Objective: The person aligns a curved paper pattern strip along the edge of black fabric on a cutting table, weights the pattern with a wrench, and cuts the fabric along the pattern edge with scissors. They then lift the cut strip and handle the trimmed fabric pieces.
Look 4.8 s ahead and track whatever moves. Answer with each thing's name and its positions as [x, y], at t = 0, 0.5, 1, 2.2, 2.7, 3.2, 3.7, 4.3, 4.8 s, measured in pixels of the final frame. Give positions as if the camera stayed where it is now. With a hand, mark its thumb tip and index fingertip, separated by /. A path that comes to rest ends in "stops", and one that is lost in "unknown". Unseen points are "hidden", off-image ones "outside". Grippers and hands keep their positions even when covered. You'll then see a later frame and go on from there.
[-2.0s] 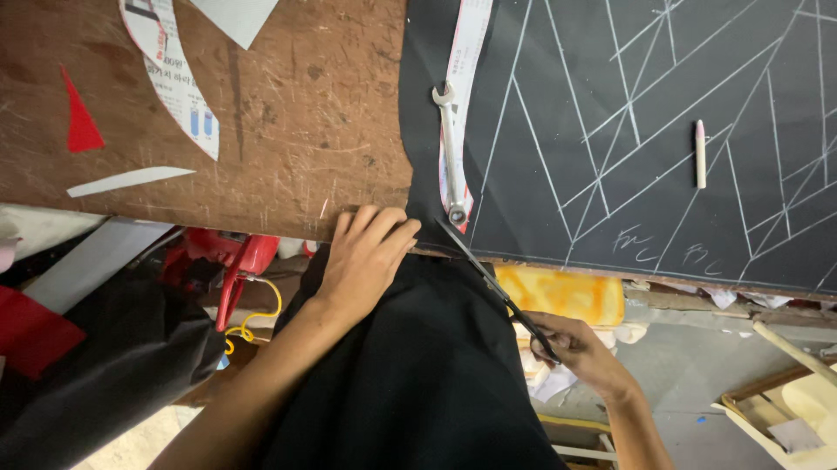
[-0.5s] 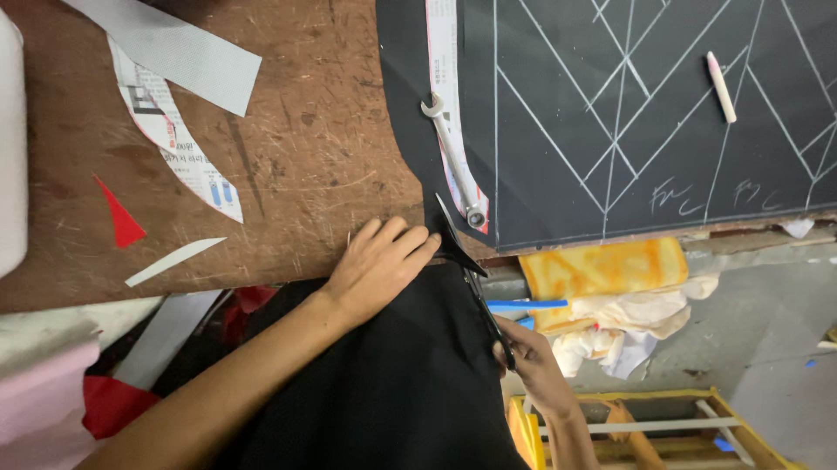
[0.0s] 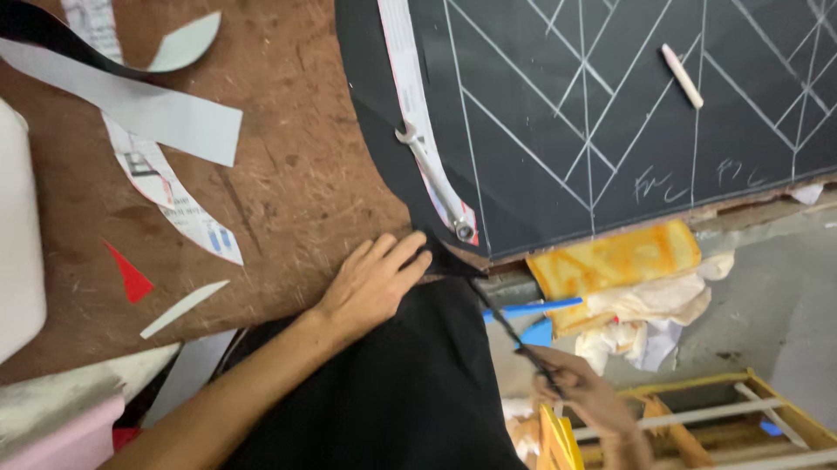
black-handled tailor's scissors: [504, 324] [551, 311] [533, 291] [526, 291] [515, 295] [496, 294] [483, 295] [473, 298] [465, 288]
left hand: [406, 279]/[430, 251] [419, 282]/[443, 257] [424, 286]/[439, 264] [423, 288]/[438, 267] [425, 288]/[438, 268] [423, 287]/[437, 268] [425, 287]/[438, 269] [426, 287]/[436, 271] [423, 285]/[432, 274]
right hand: [540, 386]/[519, 351] [619, 364]/[590, 342] [597, 316]/[563, 308] [578, 337]/[552, 312] [561, 344]/[536, 316] [542, 352]/[520, 320] [521, 354]/[502, 325] [506, 361]/[492, 330] [495, 349]/[482, 321]

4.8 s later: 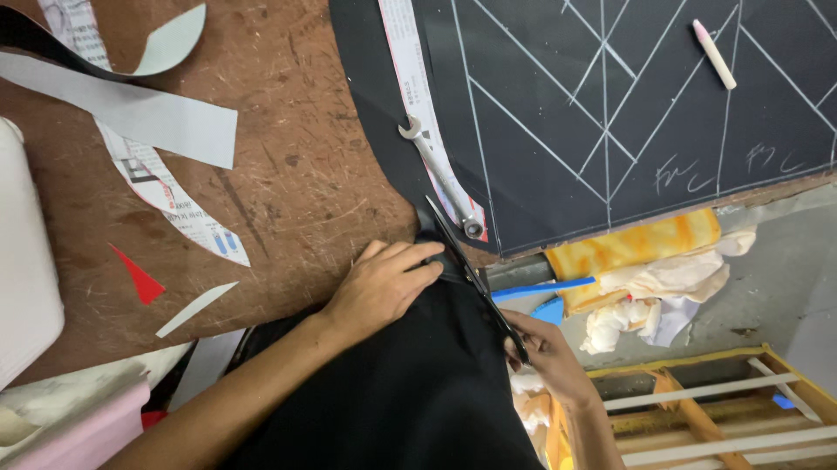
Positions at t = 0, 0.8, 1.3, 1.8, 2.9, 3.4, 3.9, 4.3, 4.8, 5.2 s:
black-handled tailor's scissors: [473, 278] [462, 271] [457, 266] [454, 262] [442, 239] [438, 227] [432, 208] [424, 185] [419, 171] [414, 153]
thin black fabric offcut: [428, 230] [425, 230] [420, 219] [415, 213] [402, 183] [402, 182] [390, 150] [387, 141] stops
left hand: [430, 281]/[439, 269] [432, 282]/[436, 269] [411, 159]/[410, 122] [393, 192]/[389, 159] [392, 157]/[373, 94] [393, 165]/[370, 92] stops
right hand: [504, 340]/[491, 311] [483, 333]/[470, 304] [479, 331]/[468, 303] [473, 325]/[464, 296] [458, 302]/[451, 276] [447, 288]/[438, 263] [440, 277]/[435, 249] [437, 263]/[430, 239] [427, 244]/[418, 224] [421, 231]/[412, 212]

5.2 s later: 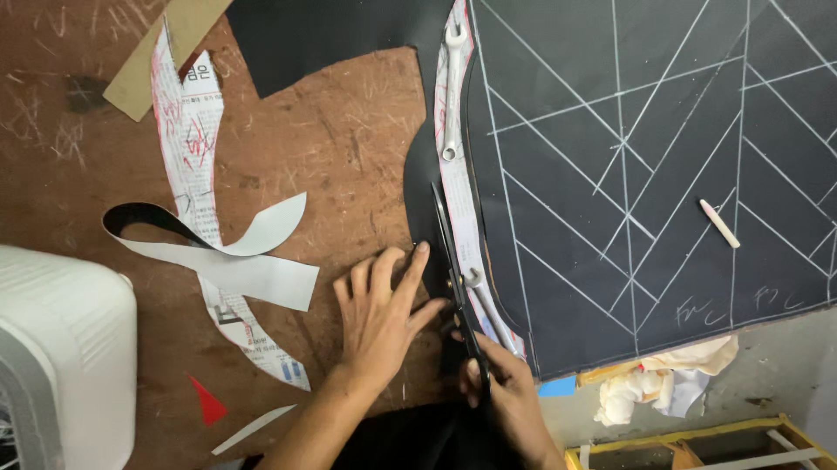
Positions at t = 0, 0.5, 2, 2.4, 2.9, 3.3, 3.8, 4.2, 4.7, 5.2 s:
black-handled tailor's scissors: [458, 285] [453, 273] [433, 238] [430, 228] [429, 219] [430, 210] [429, 196] [422, 186] [414, 164] [411, 152]
thin black fabric offcut: [435, 274] [434, 279] [415, 242] [406, 245] [378, 235] stops
left hand: [440, 304]/[424, 246] [437, 305]/[424, 248] [402, 316]/[415, 257] [394, 307]/[406, 263] [370, 114]/[377, 80] [406, 41]/[399, 10] [404, 42]/[399, 14] [403, 42]/[399, 13] [402, 44]/[398, 17] [400, 48]/[396, 19]
right hand: [467, 362]/[455, 335] [462, 346]/[449, 321] [434, 313]/[420, 292] [428, 303]/[415, 281] [426, 294]/[418, 270] [421, 288]/[419, 262] [419, 276]/[417, 253] [408, 267]/[407, 244] [392, 247]/[391, 230] [384, 228]/[387, 209]

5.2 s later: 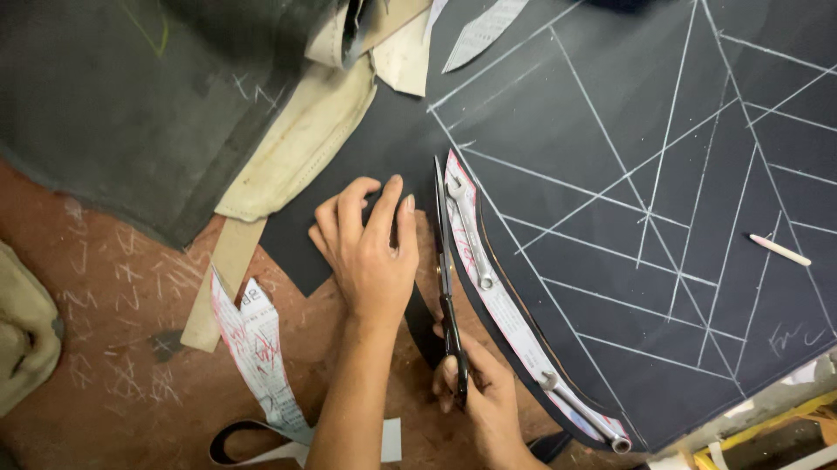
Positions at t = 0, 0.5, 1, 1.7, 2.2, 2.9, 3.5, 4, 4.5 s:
black-handled tailor's scissors: [445, 274] [438, 255] [435, 249] [562, 301] [650, 274] [667, 279] stops
larger silver wrench: [585, 411] [585, 411] [585, 411] [585, 411] [585, 411] [585, 411] [550, 385] [718, 306] [741, 319]
smaller silver wrench: [469, 234] [469, 234] [469, 234] [469, 234] [469, 234] [424, 186] [336, 339] stops
curved newspaper pattern strip: [506, 317] [506, 317] [506, 317] [506, 317] [506, 317] [506, 317] [506, 317] [494, 317] [538, 448]
curved black fabric strip: [492, 326] [492, 326] [492, 326] [492, 326] [492, 326] [492, 326] [492, 326] [456, 289] [579, 430]
left hand: [408, 201]/[397, 181] [409, 203]/[397, 182] [408, 205]/[398, 183] [418, 222]/[414, 199] [503, 329]/[485, 301] [438, 233]/[414, 225] [486, 329]/[508, 309] [526, 389]/[524, 371] [533, 369]/[471, 305]
right hand: [445, 356]/[439, 326] [432, 337]/[427, 310] [428, 324]/[422, 299] [567, 385]/[566, 346] [653, 333]/[667, 298] [629, 359]/[632, 328] [553, 381]/[561, 364] [704, 303]/[707, 281] outside/[563, 410]

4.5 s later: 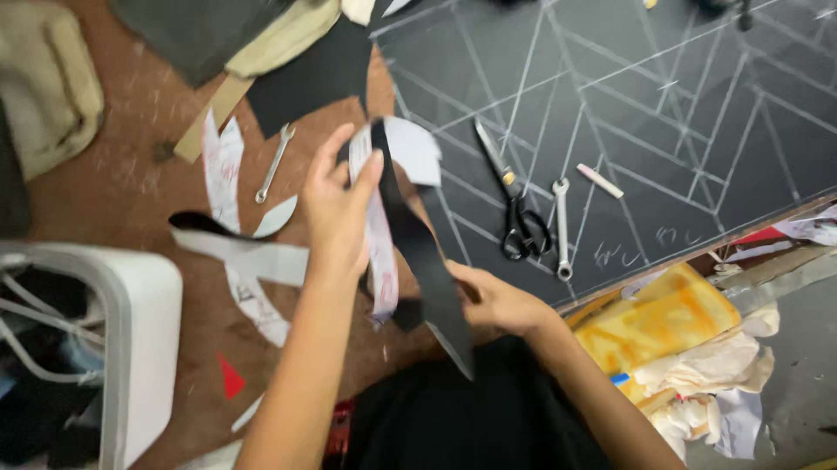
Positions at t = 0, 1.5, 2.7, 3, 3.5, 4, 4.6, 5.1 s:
curved newspaper pattern strip: [374, 215] [329, 203] [313, 192] [313, 192] [325, 208] [327, 212] [309, 198] [311, 197]
white and pink chalk stick: [600, 181] [600, 181] [600, 181] [594, 175] [496, 280] [442, 304] [446, 279] [460, 268]
curved black fabric strip: [418, 248] [419, 216] [413, 204] [413, 203] [401, 205] stops
left hand: [381, 166]/[357, 132] [285, 141]/[240, 98] [423, 306]/[403, 259] [454, 337]/[446, 276] [405, 292]/[392, 258] [439, 323]/[421, 262] [412, 292]/[400, 260] [371, 246]/[339, 208]
right hand: [456, 317]/[426, 267] [444, 277]/[452, 271] [570, 267]/[572, 262] [593, 182]/[603, 168] [506, 269]/[500, 256] [450, 304]/[443, 294] [456, 292]/[439, 277] [458, 282]/[453, 269]

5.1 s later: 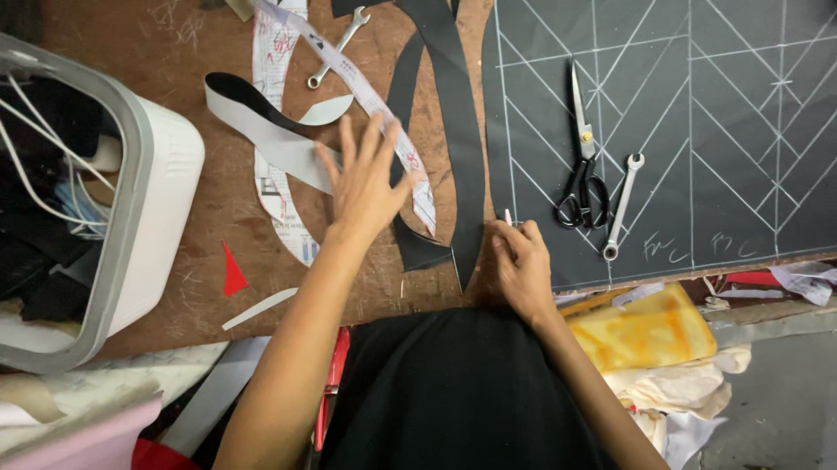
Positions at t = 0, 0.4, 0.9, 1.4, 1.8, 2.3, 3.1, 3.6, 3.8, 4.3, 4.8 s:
curved newspaper pattern strip: [370, 102] [396, 96] [379, 125] [383, 144] [371, 115] [428, 91] [453, 83] [455, 92] [457, 93] [455, 105] [457, 114]
white and pink chalk stick: [509, 222] [509, 221] [498, 218] [503, 215] [428, 151] [459, 159] [491, 148] [495, 150] [496, 152] [510, 206] [510, 225]
curved black fabric strip: [464, 137] [464, 137] [462, 137] [464, 140] [458, 128] [458, 128] [462, 116] [462, 122] [464, 122] [462, 131] [459, 136]
thin black fabric offcut: [404, 222] [415, 191] [406, 181] [397, 213] stops
left hand: [416, 177]/[393, 125] [444, 224]/[436, 157] [416, 255]/[413, 186] [369, 142]/[368, 109] [324, 46]/[344, 9] outside outside [427, 54]/[417, 7] [439, 67]/[416, 8] [439, 71]/[414, 9] [429, 71]/[417, 5]
right hand: [497, 238]/[495, 223] [494, 236]/[493, 221] [476, 243]/[482, 212] [480, 236]/[486, 210] [385, 192]/[412, 170] [434, 177]/[443, 166] [468, 163]/[476, 150] [469, 166]/[479, 152] [471, 169]/[480, 157] [476, 230]/[487, 220] [467, 252]/[482, 237]

